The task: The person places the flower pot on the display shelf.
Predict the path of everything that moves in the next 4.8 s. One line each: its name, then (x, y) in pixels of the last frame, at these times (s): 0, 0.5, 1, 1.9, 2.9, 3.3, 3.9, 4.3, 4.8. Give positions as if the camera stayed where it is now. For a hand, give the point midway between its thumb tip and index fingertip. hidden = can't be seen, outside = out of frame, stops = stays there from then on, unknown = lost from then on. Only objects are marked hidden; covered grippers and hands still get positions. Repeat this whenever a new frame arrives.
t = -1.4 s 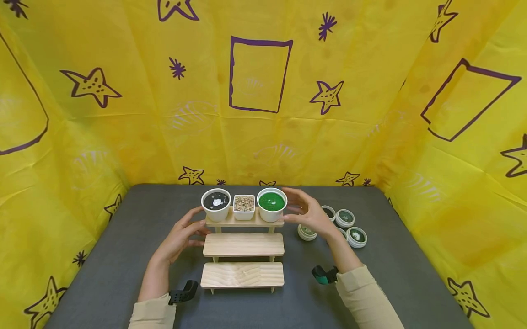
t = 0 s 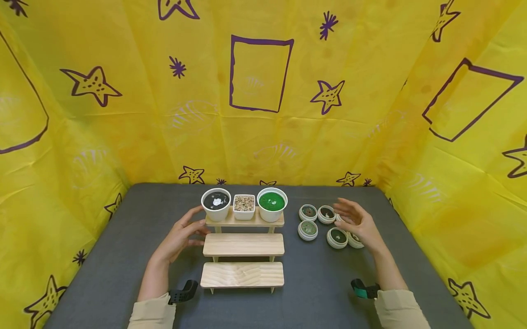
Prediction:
small ribbed white pot with glossy teal filling: (354, 240) (354, 240) (354, 240) (354, 240) (357, 237) (358, 235) (363, 231) (357, 226) (347, 221)
right hand: (336, 212) (356, 216) (362, 221) (358, 234) (355, 237) (357, 235) (363, 231) (358, 227) (348, 223)

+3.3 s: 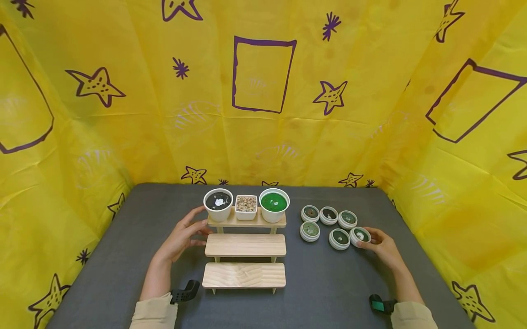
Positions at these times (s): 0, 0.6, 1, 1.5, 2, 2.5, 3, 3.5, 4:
small ribbed white pot with glossy teal filling: (361, 237) (365, 232) (360, 228) (350, 223) (334, 223) (307, 234) (287, 243) (266, 242) (239, 244)
right hand: (359, 236) (366, 233) (361, 228) (350, 224) (335, 224) (306, 236) (284, 245) (262, 245) (234, 247)

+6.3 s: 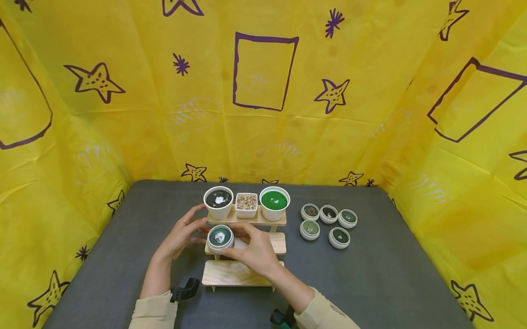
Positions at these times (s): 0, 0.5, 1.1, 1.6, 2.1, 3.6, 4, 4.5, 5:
right hand: (220, 241) (233, 241) (260, 243) (285, 241) (300, 237) (340, 231) (341, 232) (342, 234) (340, 236)

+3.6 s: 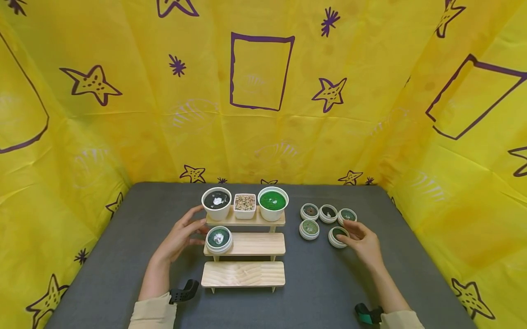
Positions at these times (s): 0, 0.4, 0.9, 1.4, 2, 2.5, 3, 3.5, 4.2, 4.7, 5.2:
small ribbed white pot with dark green filling: (338, 237) (338, 237) (339, 237) (339, 237) (339, 237) (339, 236) (339, 235) (338, 233) (330, 231) (317, 232) (302, 234)
right hand: (339, 230) (341, 231) (341, 233) (340, 236) (339, 236) (340, 236) (340, 234) (340, 233) (331, 231) (318, 233) (303, 236)

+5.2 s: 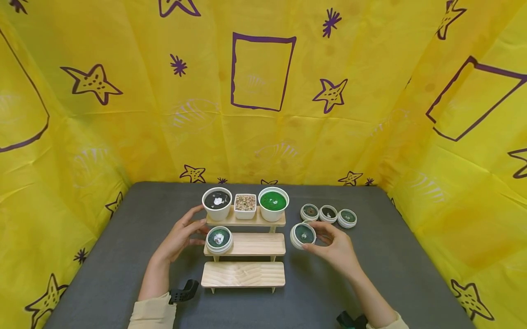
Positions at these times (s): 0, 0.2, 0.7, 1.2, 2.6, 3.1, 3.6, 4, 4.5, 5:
small ribbed white pot with dark green filling: (303, 235) (298, 237) (289, 238) (278, 242) (252, 240) (248, 241) stops
right hand: (303, 236) (298, 238) (289, 240) (277, 244) (248, 242) (246, 241) (245, 240) (244, 240) (245, 240) (254, 240)

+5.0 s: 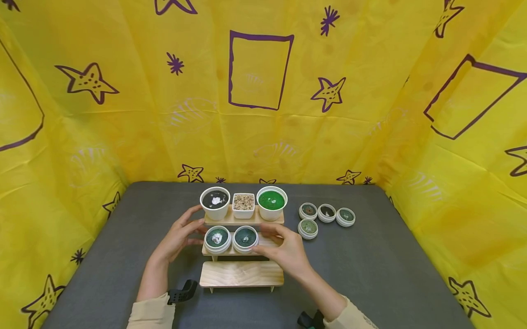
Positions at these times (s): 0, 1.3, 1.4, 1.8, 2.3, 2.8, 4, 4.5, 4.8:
right hand: (252, 240) (294, 232) (296, 231) (306, 228) (309, 227) (310, 226) (307, 229) stops

